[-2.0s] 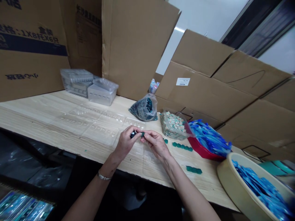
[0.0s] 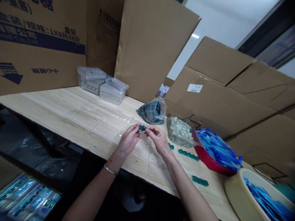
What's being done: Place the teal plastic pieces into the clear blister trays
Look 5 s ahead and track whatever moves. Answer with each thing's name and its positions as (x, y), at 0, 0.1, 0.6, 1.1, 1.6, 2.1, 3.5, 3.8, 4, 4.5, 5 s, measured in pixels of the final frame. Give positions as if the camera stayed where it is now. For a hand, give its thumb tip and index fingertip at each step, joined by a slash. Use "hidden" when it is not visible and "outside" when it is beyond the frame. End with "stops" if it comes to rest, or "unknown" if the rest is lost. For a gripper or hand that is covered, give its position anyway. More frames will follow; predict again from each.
small handful of teal plastic pieces: (135, 130) (135, 130) (133, 128) (142, 134) (142, 134) (143, 133) (133, 130) (131, 128) (129, 125) (131, 127) (131, 128)
teal plastic piece: (142, 128) (144, 129) (153, 129) (152, 132) (152, 135) (153, 135) (148, 127) (146, 126) stops
left hand: (139, 127)/(141, 125) (142, 127)/(145, 127) (140, 126)/(138, 126) (150, 134)/(149, 134) (150, 135)/(149, 135) (150, 135)/(149, 135) (140, 131)/(140, 131) (140, 127)/(139, 127) (136, 124)/(136, 122) (131, 122)/(133, 122) (138, 126)/(139, 123)
right hand: (146, 130)/(145, 129) (147, 131)/(146, 128) (154, 133)/(153, 129) (153, 136)/(154, 130) (156, 137)/(157, 131) (156, 135)/(155, 133) (148, 126)/(146, 125) (146, 127)/(144, 127) (145, 126)/(143, 127) (140, 128)/(137, 124) (142, 126)/(139, 125)

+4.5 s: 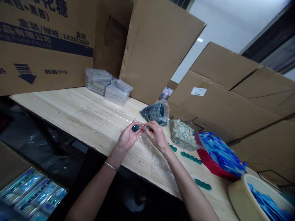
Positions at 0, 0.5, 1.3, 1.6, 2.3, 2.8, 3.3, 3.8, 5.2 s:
small handful of teal plastic pieces: (136, 128) (136, 129) (139, 131) (139, 132) (138, 133) (126, 126) (128, 125) (130, 126) hidden
teal plastic piece: hidden (144, 125) (147, 129) (146, 130) (148, 134) (145, 125) stops
left hand: (136, 123)/(138, 123) (143, 127)/(143, 124) (145, 130)/(147, 127) (144, 131)/(146, 128) (147, 136)/(145, 135) (134, 123)/(135, 123) (129, 119)/(132, 119) (133, 121)/(134, 120) (138, 125)/(138, 122)
right hand: (145, 129)/(142, 125) (147, 127)/(144, 126) (150, 131)/(148, 131) (149, 134)/(145, 133) (152, 136)/(150, 133) (145, 124)/(144, 125) (145, 126)/(143, 127) (147, 127)/(146, 127) (149, 126)/(148, 121)

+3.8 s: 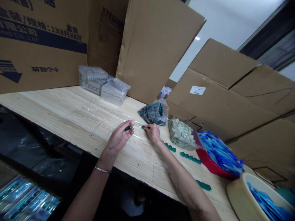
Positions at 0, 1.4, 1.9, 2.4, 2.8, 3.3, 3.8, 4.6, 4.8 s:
teal plastic piece: hidden (146, 124) (142, 129) (142, 130) (140, 130) (139, 130) (142, 124) hidden hidden
left hand: (130, 122)/(131, 120) (136, 126)/(136, 123) (140, 129)/(140, 129) (141, 130)/(141, 130) (140, 127)/(139, 129) (138, 126)/(139, 130) (129, 122)/(129, 121) (124, 119)/(132, 121) (128, 120)/(135, 121)
right hand: (145, 127)/(144, 127) (147, 127)/(147, 122) (145, 131)/(146, 127) (145, 130)/(147, 128) (144, 130)/(146, 128) (142, 133)/(139, 130) (142, 123)/(140, 122) (134, 131)/(132, 128) (136, 129)/(133, 126)

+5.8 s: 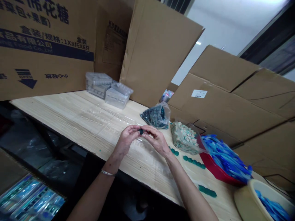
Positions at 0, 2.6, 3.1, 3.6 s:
large handful of teal plastic pieces: hidden hidden (167, 108) (173, 103)
left hand: (140, 131)/(139, 128) (169, 115)/(165, 109) (167, 114)/(165, 111) (175, 100)/(176, 103)

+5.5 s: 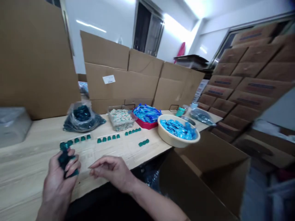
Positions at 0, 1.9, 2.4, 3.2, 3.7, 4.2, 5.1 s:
large handful of teal plastic pieces: (67, 161) (125, 155) (99, 161) (48, 168) (46, 166) outside outside
teal plastic piece: hidden hidden (99, 147) (51, 152) (49, 158) (51, 147) (51, 145)
left hand: (73, 148)/(72, 149) (128, 147)/(127, 152) (98, 151)/(100, 153) (46, 156)/(55, 155) (51, 160)/(53, 157) outside outside
right hand: (95, 172)/(93, 165) (185, 106)/(183, 106) (101, 148)/(97, 145) (52, 150)/(54, 145) (49, 158)/(49, 155) (54, 143)/(49, 147) (54, 141)/(49, 145)

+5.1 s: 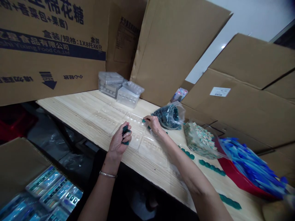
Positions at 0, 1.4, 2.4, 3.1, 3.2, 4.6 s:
teal plastic piece: hidden (133, 129) (141, 121) stops
left hand: (128, 123)/(128, 124) (131, 125)/(134, 128) (125, 124)/(127, 125) (127, 124)/(128, 125) (128, 124)/(130, 125) (129, 124)/(131, 123)
right hand: (146, 120)/(143, 120) (132, 131)/(132, 128) (140, 120)/(138, 120) (140, 120)/(138, 121) (140, 119)/(139, 118) (139, 121)/(137, 121)

